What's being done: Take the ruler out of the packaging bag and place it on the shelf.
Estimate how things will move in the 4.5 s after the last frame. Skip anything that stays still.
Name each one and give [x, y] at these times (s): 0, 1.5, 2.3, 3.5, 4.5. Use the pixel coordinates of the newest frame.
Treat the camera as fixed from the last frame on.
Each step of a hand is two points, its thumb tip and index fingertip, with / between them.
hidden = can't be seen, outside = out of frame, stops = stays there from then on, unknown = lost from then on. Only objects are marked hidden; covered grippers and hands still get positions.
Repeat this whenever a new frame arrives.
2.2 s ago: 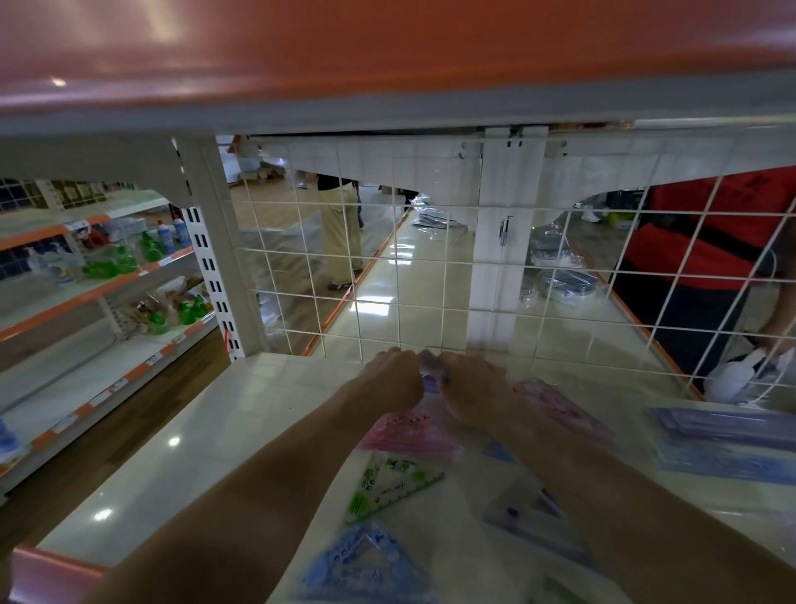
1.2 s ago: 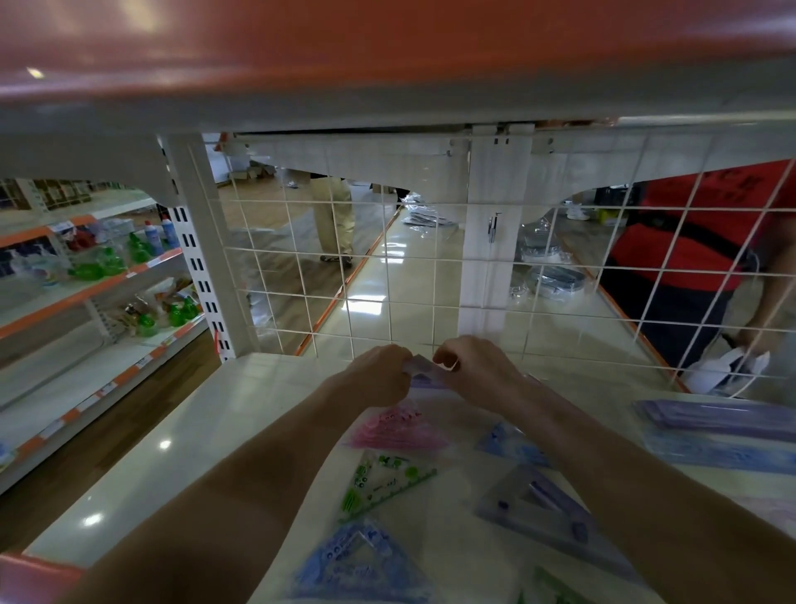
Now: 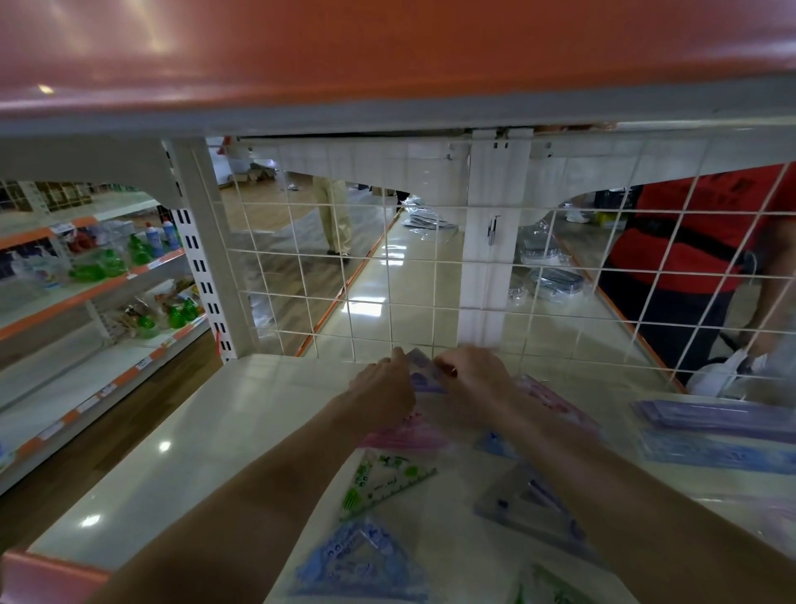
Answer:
purple triangle ruler pack: [423, 375] [418, 368] [421, 376] [408, 382] [408, 382]
pink triangle ruler pack: [405, 433] [405, 433] [405, 433] [396, 416] [400, 410]
left hand: [403, 383]/[422, 362] [395, 362]/[392, 362] [403, 372]/[399, 364] [373, 439]/[363, 416] [382, 419]/[383, 402]
right hand: [434, 366]/[436, 375] [439, 369]/[433, 377] [445, 380]/[439, 367] [410, 434]/[423, 398] [417, 424]/[415, 425]

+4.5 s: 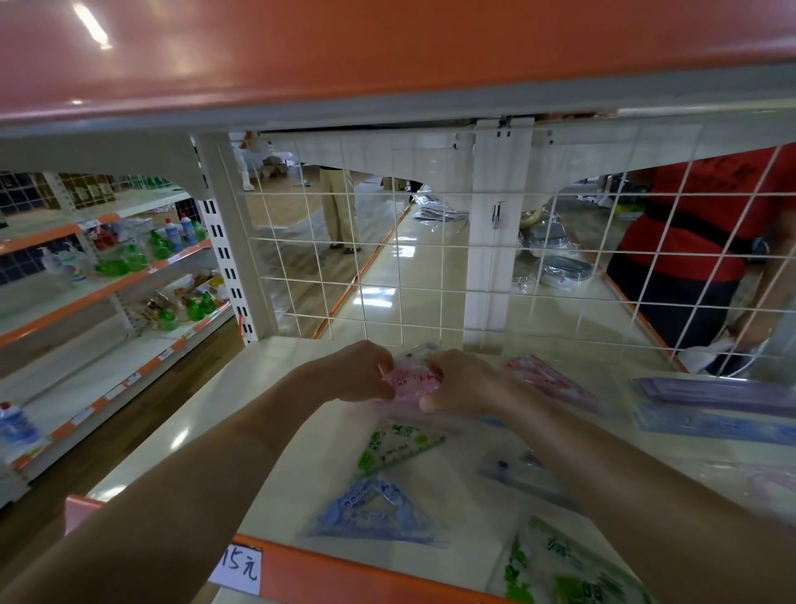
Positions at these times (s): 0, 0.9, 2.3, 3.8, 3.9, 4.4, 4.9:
left hand: [393, 392]/[394, 378] [391, 376]/[393, 378] [399, 404]/[388, 387] [390, 370]/[389, 369] [395, 364]/[388, 362] [397, 381]/[386, 385] [384, 398]/[383, 372]
right hand: [425, 395]/[423, 396] [430, 385]/[438, 393] [409, 419]/[426, 396] [419, 375]/[413, 378] [414, 365]/[418, 374] [428, 390]/[437, 390] [427, 396]/[441, 397]

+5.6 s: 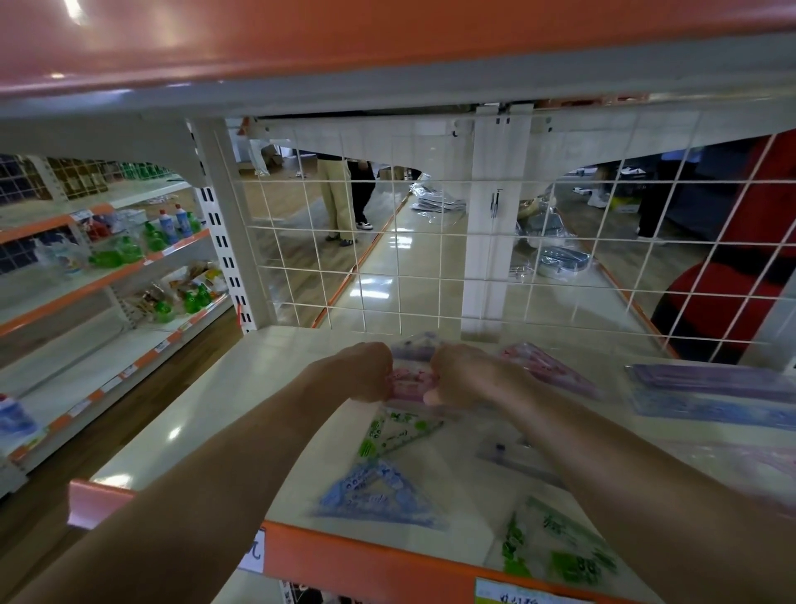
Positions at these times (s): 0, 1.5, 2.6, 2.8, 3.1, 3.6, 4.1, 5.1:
green-patterned triangle ruler: [397, 430] [397, 415] [391, 440] [391, 442] [386, 447] [378, 470] stops
blue triangle ruler pack: [376, 494] [376, 494] [376, 494] [376, 494] [376, 494] [363, 507] [367, 513] [378, 473]
left hand: [391, 385]/[386, 376] [377, 403]/[383, 403] [374, 428]/[379, 406] [375, 430]/[378, 410] [366, 427]/[358, 415] [352, 471]/[358, 477] [350, 494]/[335, 506] [360, 444]/[363, 453]
right hand: [428, 394]/[428, 372] [405, 423]/[422, 422] [418, 427]/[413, 411] [411, 435]/[431, 431] [396, 444]/[412, 444] [389, 476]/[393, 471] [392, 489]/[401, 496] [394, 457]/[395, 473]

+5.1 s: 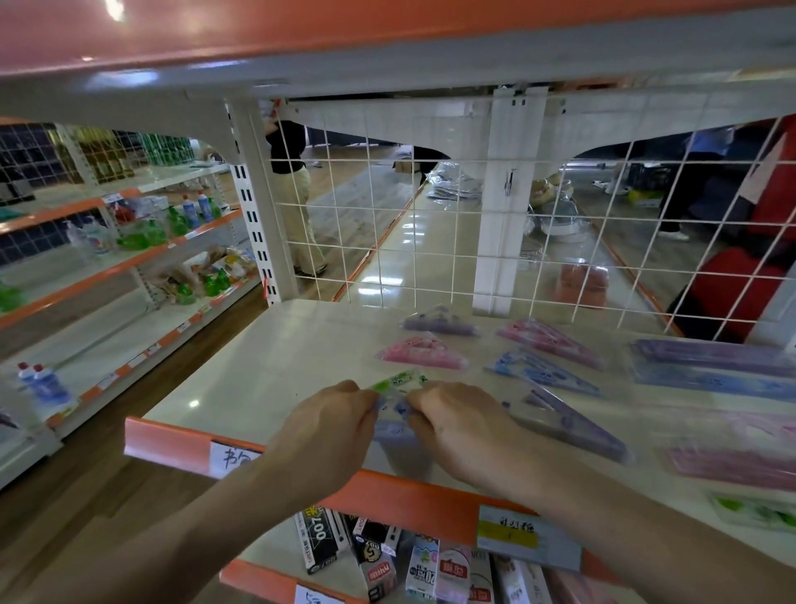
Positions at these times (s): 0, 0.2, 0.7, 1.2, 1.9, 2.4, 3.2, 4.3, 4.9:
blue triangle ruler pack: [393, 421] [393, 437] [392, 436] [391, 441] [384, 438] stops
pink straight ruler pack: [734, 466] [734, 466] [734, 466] [734, 466] [734, 466] [734, 466] [734, 466] outside outside
left hand: [378, 392]/[380, 403] [373, 401]/[380, 404] [380, 436]/[389, 402] [380, 439]/[389, 404] [443, 380]/[450, 360] [715, 446]/[709, 424] [752, 457]/[726, 442] [789, 467]/[756, 445] [771, 454]/[757, 455]
right hand: [409, 405]/[408, 420] [414, 411]/[407, 412] [397, 449]/[400, 417] [398, 451]/[411, 436] [466, 393]/[462, 400] [789, 423]/outside outside outside outside

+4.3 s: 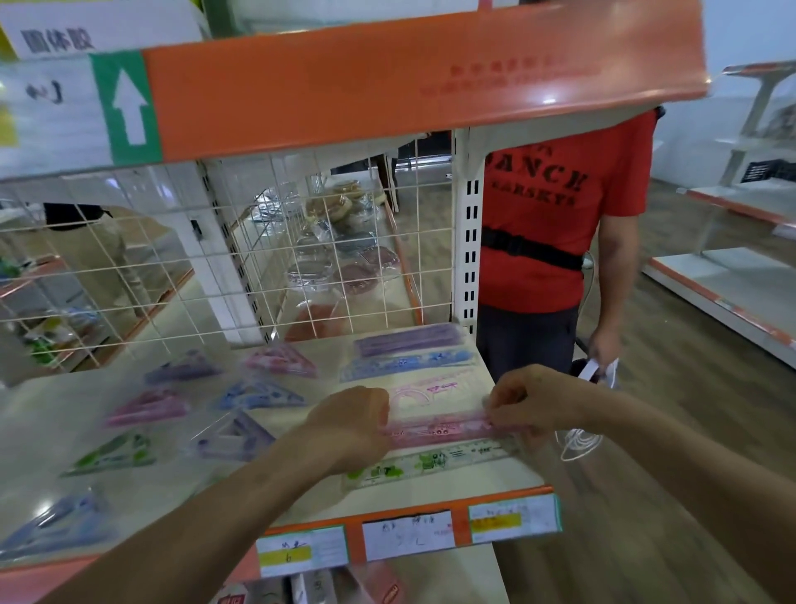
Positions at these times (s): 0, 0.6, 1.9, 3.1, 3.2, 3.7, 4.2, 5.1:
pink straight ruler pack: [438, 430] [439, 427] [436, 419] [435, 415] [433, 414] [434, 415] [434, 414] [432, 423]
left hand: [397, 430]/[386, 418] [391, 422]/[384, 426] [381, 418]/[382, 407] [380, 414]/[379, 414] [375, 410]/[379, 409] [367, 414]/[376, 406] [395, 403]/[403, 405] [394, 424]/[393, 413]
right hand: [485, 416]/[492, 415] [490, 417]/[491, 410] [496, 407]/[495, 402] [494, 402]/[492, 395] [495, 400]/[490, 396] [482, 396]/[470, 377] [469, 403]/[456, 400] [483, 409]/[475, 412]

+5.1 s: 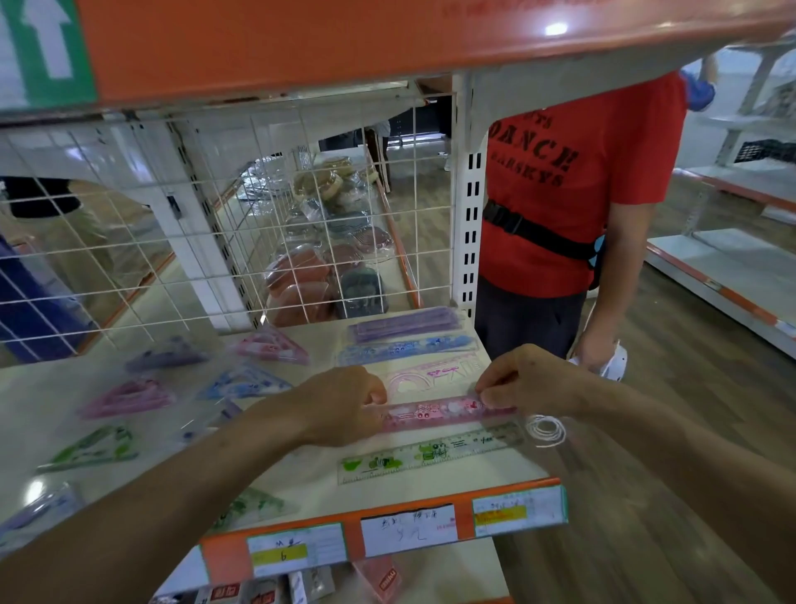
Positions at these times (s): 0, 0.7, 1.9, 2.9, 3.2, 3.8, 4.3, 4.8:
left hand: [392, 414]/[390, 402] [377, 421]/[385, 400] [372, 368]/[382, 351] [381, 348]/[383, 341] [385, 347]/[390, 338] [352, 338]/[361, 335] [357, 331]/[365, 333] [356, 343]/[359, 345]
right hand: [484, 397]/[475, 400] [512, 411]/[506, 403] [468, 353]/[455, 350] [466, 340]/[472, 340] [471, 341]/[474, 337] [477, 326]/[464, 330] [476, 327]/[461, 334] [469, 328]/[457, 329]

